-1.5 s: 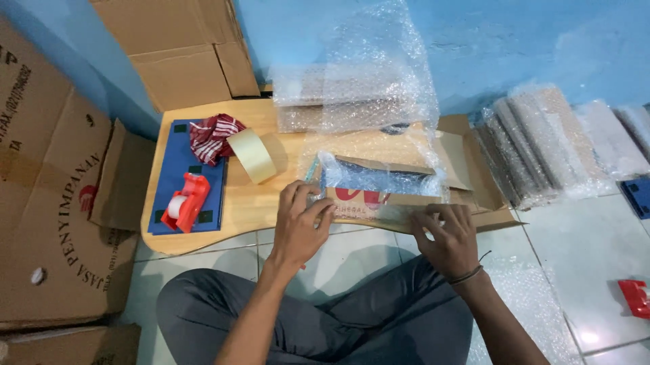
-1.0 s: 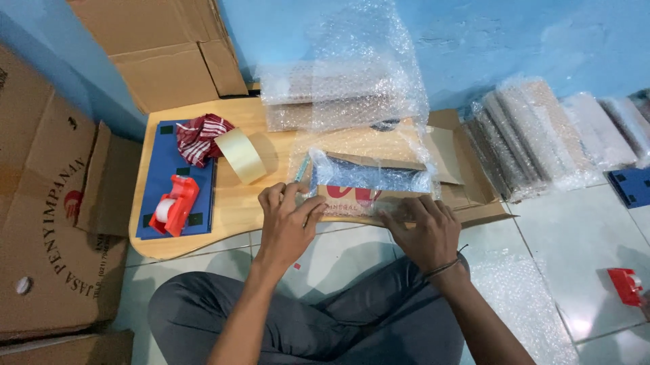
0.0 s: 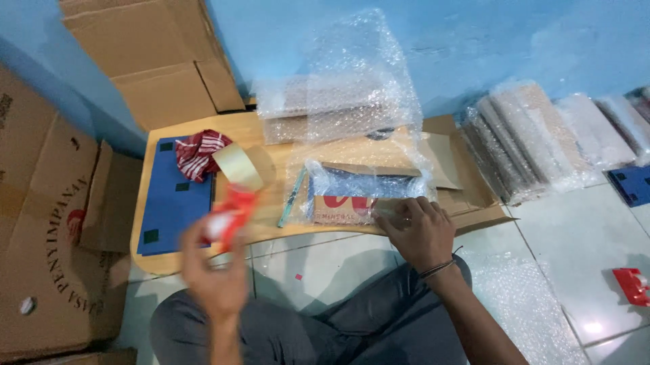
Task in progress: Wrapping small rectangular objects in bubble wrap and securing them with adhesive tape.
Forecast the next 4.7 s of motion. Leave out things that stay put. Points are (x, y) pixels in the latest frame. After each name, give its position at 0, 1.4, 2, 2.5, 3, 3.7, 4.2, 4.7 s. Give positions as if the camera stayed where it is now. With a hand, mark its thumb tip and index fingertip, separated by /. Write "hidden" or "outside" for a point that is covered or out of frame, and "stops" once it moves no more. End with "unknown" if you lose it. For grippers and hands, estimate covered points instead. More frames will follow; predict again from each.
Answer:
red tape dispenser: (227, 220) (372, 189) (379, 191) (382, 192) (383, 193) (383, 194) (382, 195) (373, 187)
blue item in folded cardboard: (368, 196) (382, 204) stops
left hand: (244, 232)/(215, 213) (381, 205)/(375, 175) (381, 205)/(375, 179) (381, 207)/(374, 179) (380, 208)/(373, 180) (380, 209)/(373, 181) (379, 210)/(371, 181) (371, 204)/(359, 176)
right hand: (377, 216)/(400, 212) (399, 190)/(401, 189) (411, 190)/(408, 193) (413, 193)/(410, 197) (416, 194)/(411, 198) (410, 195)/(407, 198) (407, 196)/(405, 198) (431, 185)/(426, 191)

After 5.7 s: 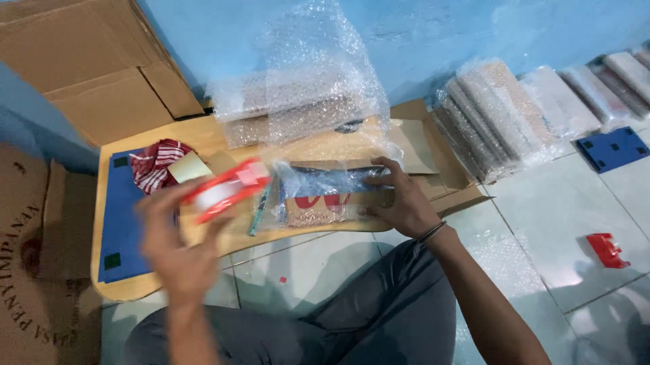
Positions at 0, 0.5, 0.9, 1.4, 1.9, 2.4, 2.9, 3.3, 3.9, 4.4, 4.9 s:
red tape dispenser: (227, 191) (148, 225) stops
blue item in folded cardboard: (335, 196) (337, 196) (350, 192) (356, 192) (356, 192) (353, 189) (353, 191) (353, 191) (350, 191) stops
left hand: (237, 210)/(197, 183) (163, 248)/(109, 224) (358, 182)/(358, 171) (366, 174)/(364, 172) (361, 172)/(362, 175) (350, 195)/(350, 201) (349, 203)/(346, 209) (352, 206)/(349, 204) (346, 202)/(346, 196) (342, 203)/(342, 191) (342, 201)/(343, 190)
right hand: (368, 214)/(373, 161) (365, 216)/(368, 177) (370, 210)/(373, 167) (368, 213)/(371, 169) (368, 212)/(369, 165) (366, 211)/(367, 162) (366, 207)/(365, 178) (367, 208)/(365, 177) (367, 210)/(366, 178) (367, 211)/(366, 178) (365, 210)/(364, 183)

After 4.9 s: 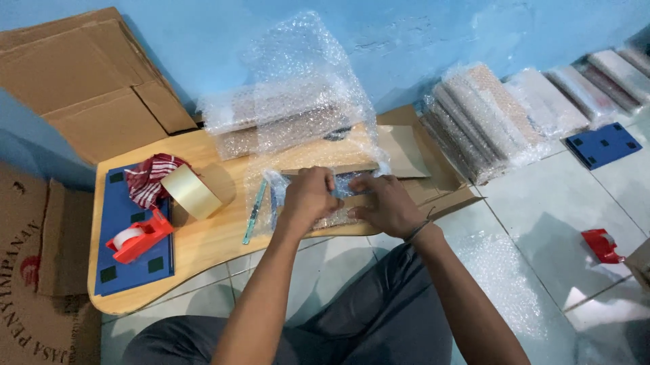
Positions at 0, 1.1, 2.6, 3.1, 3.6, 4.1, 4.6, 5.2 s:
blue item in folded cardboard: (335, 198) (330, 206) (330, 201) (329, 204) (326, 206) (319, 207) stops
bubble wrap sheet: (313, 122) (313, 125) (297, 133) (298, 153) (297, 158) stops
left hand: (332, 208)/(332, 197) (311, 245)/(326, 211) (298, 184)/(299, 167) (289, 176)/(289, 177) (287, 180)/(288, 176) (305, 190)/(293, 186) (254, 126)/(203, 110) (228, 119)/(208, 95)
right hand: (354, 217)/(352, 190) (361, 239)/(354, 218) (380, 180)/(383, 164) (365, 171)/(368, 167) (360, 173)/(364, 155) (341, 239)/(336, 198) stops

